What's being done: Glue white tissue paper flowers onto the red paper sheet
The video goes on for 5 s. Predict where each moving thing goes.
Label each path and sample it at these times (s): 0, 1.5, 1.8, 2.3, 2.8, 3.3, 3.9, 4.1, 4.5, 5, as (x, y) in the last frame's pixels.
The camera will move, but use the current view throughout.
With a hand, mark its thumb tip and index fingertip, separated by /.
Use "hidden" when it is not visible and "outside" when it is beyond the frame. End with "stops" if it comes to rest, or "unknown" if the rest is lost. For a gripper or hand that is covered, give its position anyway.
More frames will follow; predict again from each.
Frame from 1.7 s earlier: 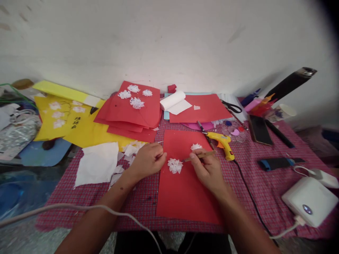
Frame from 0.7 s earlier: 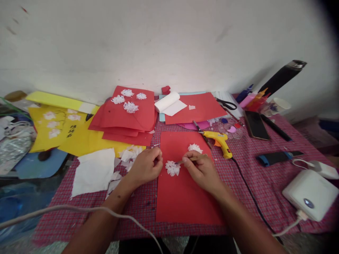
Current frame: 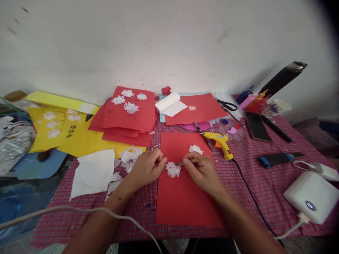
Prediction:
wooden stick tool: (193, 161) (193, 160) (193, 158) (193, 154) (192, 155) (191, 155) (202, 185) (197, 208) (196, 213) (205, 207)
left hand: (164, 158)/(159, 163) (166, 161)/(167, 162) (166, 162)/(166, 163) (166, 162)/(166, 163) (161, 159)/(162, 162) (162, 162)/(167, 162) (161, 176)/(169, 160) (162, 177)/(170, 154) (160, 170)/(165, 151) (146, 148)/(145, 154)
right hand: (186, 160)/(185, 167) (186, 159)/(185, 165) (185, 156)/(184, 163) (186, 151)/(188, 158) (186, 152)/(187, 159) (187, 151)/(189, 157) (197, 168)/(194, 167) (199, 190)/(193, 182) (197, 194)/(190, 185) (198, 198)/(199, 178)

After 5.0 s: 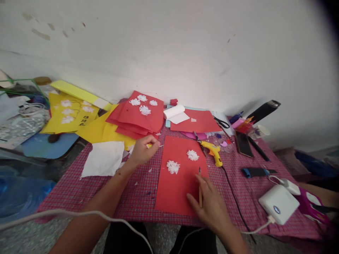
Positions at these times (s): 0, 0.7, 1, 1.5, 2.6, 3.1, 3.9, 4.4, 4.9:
wooden stick tool: (200, 188) (203, 195) (203, 195) (203, 195) (203, 195) (203, 195) (203, 195) (203, 195) (198, 194)
small white tissue square: hidden hidden hidden hidden (133, 164) (151, 183) (167, 186) (168, 191) (171, 159)
left hand: (157, 143)/(155, 147) (140, 148)/(141, 144) (119, 158)/(121, 156) (118, 163)/(119, 162) (131, 165)/(131, 169) (149, 183)/(147, 186) (133, 174)/(138, 166) (169, 191)/(165, 192) (173, 161)/(169, 159)
right hand: (191, 192)/(195, 176) (196, 186)/(193, 178) (196, 186)/(193, 178) (196, 187)/(194, 179) (199, 187)/(193, 175) (183, 191)/(180, 181) (170, 187)/(169, 194) (176, 192)/(172, 191) (200, 193)/(196, 194)

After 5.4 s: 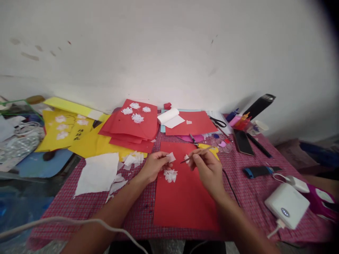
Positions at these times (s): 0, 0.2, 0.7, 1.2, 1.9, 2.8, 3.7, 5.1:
wooden stick tool: (196, 155) (189, 150) (188, 151) (190, 152) (190, 153) (188, 155) (195, 196) (195, 196)
yellow hot glue gun: (211, 150) (211, 150) (211, 150) (211, 150) (211, 150) (211, 150) (211, 150) (196, 159)
left hand: (173, 158)/(171, 158) (171, 157)/(171, 157) (172, 160)/(173, 157) (173, 158)/(172, 158) (173, 160)/(172, 159) (174, 165)/(176, 168) (171, 162)/(171, 162) (169, 160)/(171, 162)
right hand: (197, 156)/(196, 156) (191, 152)/(188, 151) (188, 153)/(187, 152) (190, 153)/(190, 153) (186, 155)/(184, 154) (184, 157)/(181, 159) (203, 177)/(206, 179) (194, 167)/(192, 166)

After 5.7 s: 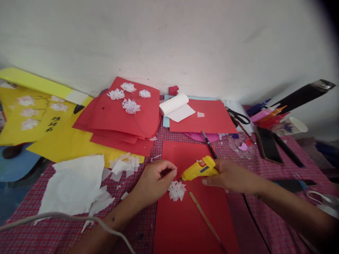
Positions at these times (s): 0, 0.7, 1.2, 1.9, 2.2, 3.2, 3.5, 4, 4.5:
yellow hot glue gun: (202, 169) (203, 168) (201, 169) (201, 174) (201, 180) (205, 180) (206, 181) (207, 181) (226, 185)
small white tissue square: (175, 171) (176, 170) (176, 170) (176, 171) (175, 171) (178, 174) (180, 179) (180, 182) hidden
left hand: (174, 171)/(178, 174) (174, 172)/(178, 174) (174, 172)/(178, 174) (173, 172)/(177, 174) (174, 172)/(177, 174) (175, 174)/(180, 175) (179, 177)/(182, 180) (179, 180)/(180, 187) (175, 181)/(177, 189)
right hand: (202, 181)/(205, 183) (203, 180)/(204, 181) (201, 181)/(203, 182) (205, 182)/(206, 186) (210, 182)/(208, 183) (208, 187)/(204, 190) (210, 189)/(205, 191) (211, 187)/(207, 191) (222, 193)/(213, 189)

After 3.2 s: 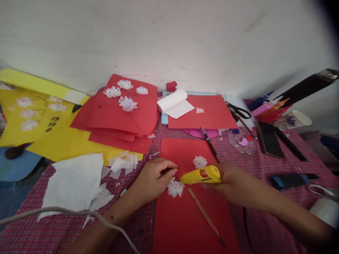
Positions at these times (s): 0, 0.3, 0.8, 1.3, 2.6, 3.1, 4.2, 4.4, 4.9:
wooden stick tool: (206, 217) (206, 217) (206, 217) (206, 217) (206, 217) (206, 217) (206, 217) (202, 213) (238, 214)
yellow hot glue gun: (203, 176) (203, 176) (204, 177) (223, 180) (261, 188) (257, 194) (229, 157) (231, 159) (231, 159)
small white tissue square: (176, 170) (179, 175) (178, 179) hidden hidden hidden hidden hidden hidden
left hand: (173, 171)/(178, 171) (177, 174)/(181, 176) (177, 176)/(179, 183) (174, 177)/(176, 185) (169, 170)/(165, 172) (169, 166)/(161, 174) (168, 168)/(168, 172) (166, 164)/(159, 173) (161, 164)/(154, 172)
right hand: (207, 183)/(202, 185) (208, 184)/(203, 187) (209, 183)/(205, 187) (221, 188)/(212, 185) (264, 201)/(257, 203) (259, 208)/(252, 205) (234, 175)/(235, 169) (207, 215)/(209, 212) (240, 221)/(233, 228)

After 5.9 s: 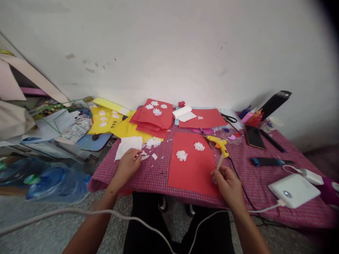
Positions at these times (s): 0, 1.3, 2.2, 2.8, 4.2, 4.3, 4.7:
wooden stick tool: (218, 167) (215, 167) (213, 173) (210, 172) (206, 176) stops
small white tissue square: hidden hidden (158, 154) (156, 156) (181, 174) stops
left hand: (142, 155)/(143, 153) (155, 153)/(159, 144) (157, 154)/(157, 156) (157, 156)/(155, 160) (182, 176)/(181, 176) (182, 178)/(182, 176) (181, 176)/(183, 173)
right hand: (214, 170)/(214, 170) (213, 170)/(211, 170) (225, 170)/(223, 170) (215, 175)/(215, 178) (186, 173)/(186, 176) (187, 171)/(187, 175) (189, 170)/(190, 172)

